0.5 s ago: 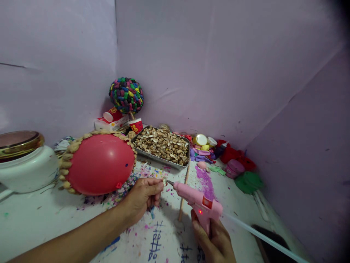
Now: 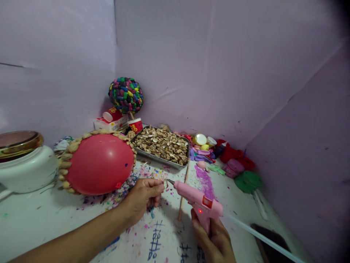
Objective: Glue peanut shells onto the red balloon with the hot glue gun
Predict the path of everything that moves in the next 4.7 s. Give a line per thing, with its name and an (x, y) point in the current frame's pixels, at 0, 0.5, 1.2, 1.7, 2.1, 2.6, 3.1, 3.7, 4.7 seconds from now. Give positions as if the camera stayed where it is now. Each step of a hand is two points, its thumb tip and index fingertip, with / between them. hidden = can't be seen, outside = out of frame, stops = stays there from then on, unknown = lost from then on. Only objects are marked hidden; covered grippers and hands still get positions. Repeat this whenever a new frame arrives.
peanut shell half: (166, 184) (165, 182) stops
left hand: (168, 186)/(159, 195) (164, 180)/(161, 191) (165, 183)/(161, 183) (162, 179)/(160, 177) (163, 180)/(162, 178) stops
right hand: (194, 218)/(192, 211) (192, 220)/(190, 212) (193, 221)/(190, 216) (196, 217)/(189, 215) (195, 221)/(191, 227) (194, 221)/(193, 228) (193, 221)/(191, 226) (194, 221)/(192, 224) (194, 221)/(193, 228)

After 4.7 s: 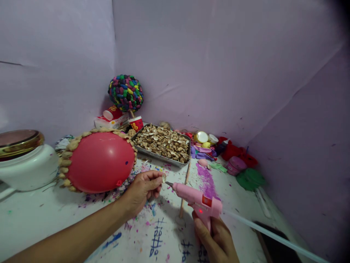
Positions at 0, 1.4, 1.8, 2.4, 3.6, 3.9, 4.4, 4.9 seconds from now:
pink hot glue gun: (201, 203) hidden (204, 188) stops
red balloon partly covered with peanut shells: (98, 161) (98, 161) (92, 164) (98, 174) (125, 186) (116, 192) (126, 194) (127, 195)
peanut shell half: (164, 178) (68, 100) (68, 109) (96, 116) (85, 136) (96, 175) (106, 188) (115, 183)
left hand: (166, 180)/(164, 178) (65, 101)/(74, 101) (66, 111)/(63, 107) (96, 118)/(93, 119) (87, 143)/(89, 136) (90, 178)/(98, 173) (97, 193)/(111, 189) (109, 188)/(117, 185)

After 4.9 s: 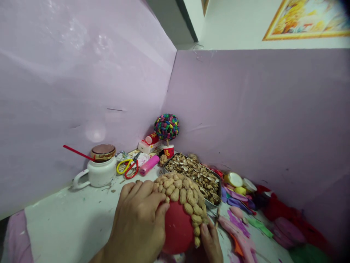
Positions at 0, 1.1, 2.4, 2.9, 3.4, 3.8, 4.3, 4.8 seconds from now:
red balloon partly covered with peanut shells: (178, 213) (183, 205) (192, 210) (194, 210) (200, 208) stops
peanut shell half: (167, 200) hidden (177, 202) (180, 201) (185, 201) (186, 201) (185, 201) (185, 204)
left hand: (163, 203)/(168, 203) (172, 185)/(177, 176) (174, 202)/(172, 211) (176, 201)/(177, 208) (178, 199)/(189, 203) (180, 200)/(189, 204) (179, 200)/(183, 198) (178, 203)/(184, 209)
right hand: (202, 222)/(201, 214) (209, 223)/(210, 207) (194, 221)/(209, 203) (197, 220)/(210, 203) (202, 219)/(211, 203) (204, 219)/(212, 203) (203, 220)/(212, 203) (201, 222)/(212, 205)

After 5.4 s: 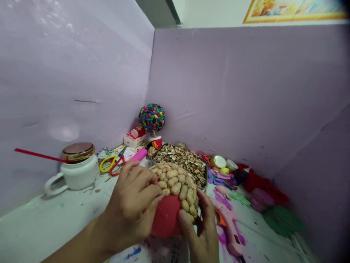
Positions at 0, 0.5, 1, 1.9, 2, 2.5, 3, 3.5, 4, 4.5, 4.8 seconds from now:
red balloon partly covered with peanut shells: (170, 200) (170, 200) (170, 200) (172, 202) (173, 202) (171, 203) (170, 202) (168, 200) (163, 202) stops
peanut shell half: (166, 192) (167, 190) (166, 191) (173, 197) (173, 199) (170, 199) (168, 197) (170, 188) (166, 184) (163, 187) (163, 186)
left hand: (157, 191)/(163, 197) (159, 193)/(163, 195) (161, 193)/(161, 193) (163, 203)/(164, 190) (165, 204)/(165, 190) (161, 202)/(163, 191) (161, 202)/(162, 189) (155, 205)/(162, 194) (151, 188)/(159, 184) (158, 183)/(159, 179) (158, 183)/(159, 179)
right hand: (186, 207)/(196, 189) (187, 205)/(197, 189) (185, 206)/(196, 190) (192, 207)/(198, 189) (192, 208)/(197, 189) (190, 209)/(194, 188) (189, 209)/(196, 188) (190, 202)/(196, 186) (185, 197)/(190, 183) stops

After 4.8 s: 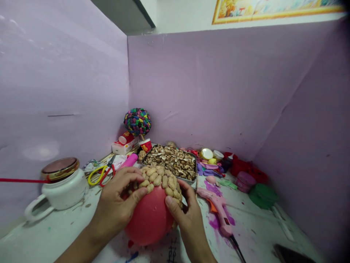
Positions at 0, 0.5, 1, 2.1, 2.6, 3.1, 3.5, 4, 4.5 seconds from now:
red balloon partly covered with peanut shells: (152, 205) (151, 204) (135, 197) (133, 180) stops
left hand: (143, 186)/(145, 182) (143, 186)/(143, 178) (180, 253)/(182, 257) unknown
right hand: (169, 196)/(176, 181) (167, 197)/(176, 181) (152, 176)/(160, 165) (188, 150)/(189, 151) (185, 154)/(181, 154) (182, 157)/(178, 156) (192, 166)/(188, 165) (199, 174)/(195, 173) (193, 183)/(188, 182)

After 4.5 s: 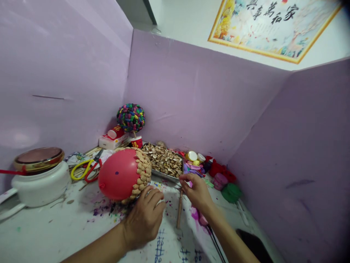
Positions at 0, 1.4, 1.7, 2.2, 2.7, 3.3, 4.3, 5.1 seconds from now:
pink hot glue gun: (201, 216) (201, 216) (201, 216) (201, 216) (201, 216) (197, 197) (192, 185) (205, 203)
peanut shell half: hidden hidden (170, 157) (180, 205) (186, 207) (191, 223) (181, 210) (174, 196)
left hand: (161, 211)/(167, 210) (161, 213)/(166, 210) (160, 214)/(166, 213) (175, 203)/(174, 215) (190, 207)/(183, 219) (190, 223)/(190, 229) (183, 209)/(183, 217) (175, 200)/(172, 205)

